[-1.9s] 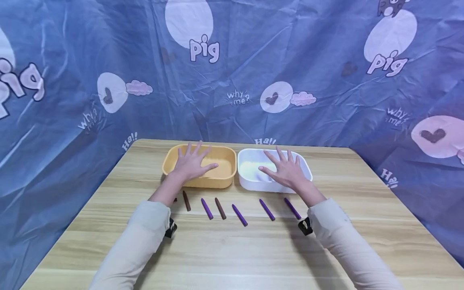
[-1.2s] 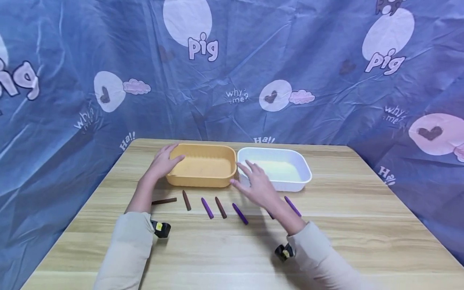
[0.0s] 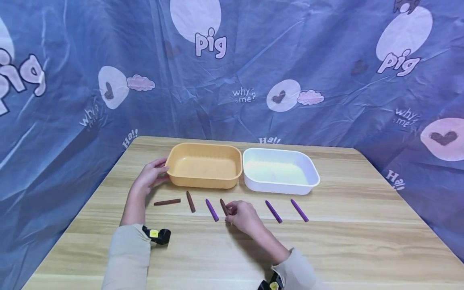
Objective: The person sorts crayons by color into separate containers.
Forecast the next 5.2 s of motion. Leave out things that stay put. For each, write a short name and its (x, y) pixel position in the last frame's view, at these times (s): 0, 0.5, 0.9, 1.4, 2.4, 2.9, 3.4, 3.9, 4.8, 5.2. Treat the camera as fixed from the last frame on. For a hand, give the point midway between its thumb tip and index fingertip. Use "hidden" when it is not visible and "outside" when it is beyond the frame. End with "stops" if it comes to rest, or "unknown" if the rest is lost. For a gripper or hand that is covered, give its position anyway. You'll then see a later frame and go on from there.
brown crayon: (225, 209) (225, 206) (224, 198) (222, 178) (198, 165) (201, 170) stops
right hand: (230, 216) (232, 212) (234, 202) (233, 181) (209, 167) (210, 173) (213, 172) (213, 170) (193, 187) (191, 195)

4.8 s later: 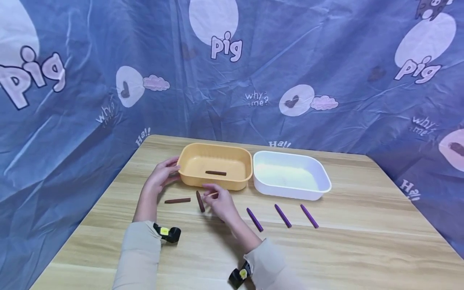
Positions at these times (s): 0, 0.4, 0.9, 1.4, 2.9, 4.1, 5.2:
brown crayon: (200, 201) (200, 202) (200, 202) (199, 202) (216, 170) stops
right hand: (206, 193) (204, 200) (203, 208) (206, 209) (228, 175) (226, 169) (225, 170)

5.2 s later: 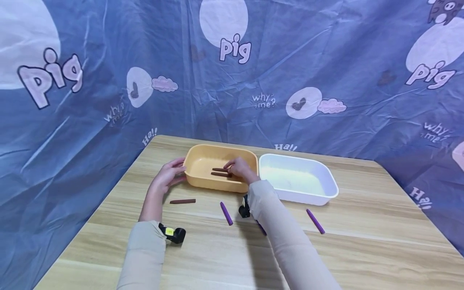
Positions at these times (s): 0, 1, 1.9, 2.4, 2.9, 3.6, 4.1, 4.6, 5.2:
brown crayon: (183, 201) (183, 201) (183, 201) (184, 201) (185, 201) (181, 199) (183, 188) (202, 166) (218, 157)
right hand: (230, 171) (206, 179) (192, 200) (192, 204) (193, 203) (192, 201) (196, 190) (213, 169) (229, 159)

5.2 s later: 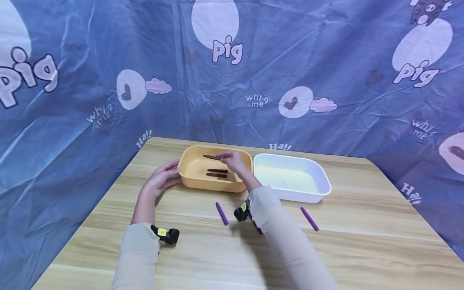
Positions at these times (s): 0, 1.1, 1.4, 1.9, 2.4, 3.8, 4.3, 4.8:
brown crayon: (212, 157) (219, 165) stops
left hand: (182, 166) (182, 165) (183, 165) (182, 165) (181, 161) (227, 196) (225, 204) (225, 210)
right hand: (223, 159) (229, 167) (229, 167) (230, 165) (241, 155) (336, 178) stops

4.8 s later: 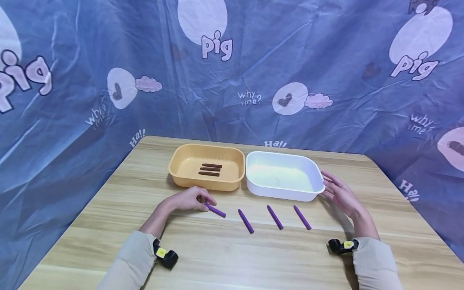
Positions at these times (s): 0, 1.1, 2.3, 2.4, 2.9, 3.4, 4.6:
purple crayon: (215, 210) (223, 208) (246, 192) (248, 189) (260, 176) (274, 169) (280, 180)
left hand: (216, 210) (222, 211) (244, 194) (247, 191) (260, 177) (274, 170) (282, 180)

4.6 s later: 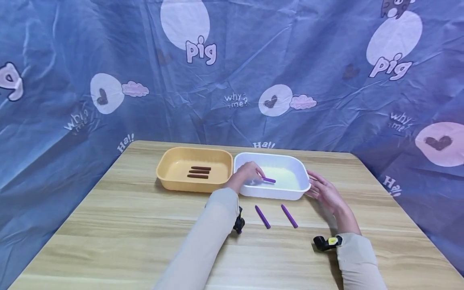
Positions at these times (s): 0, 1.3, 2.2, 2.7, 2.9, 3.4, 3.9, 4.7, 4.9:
purple crayon: (234, 222) (234, 222) (234, 222) (238, 221) (238, 220) (242, 216) (247, 209) (259, 187) (262, 180)
left hand: (268, 180) (259, 177) (242, 215) (238, 221) (238, 221) (241, 217) (246, 210) (258, 188) (261, 181)

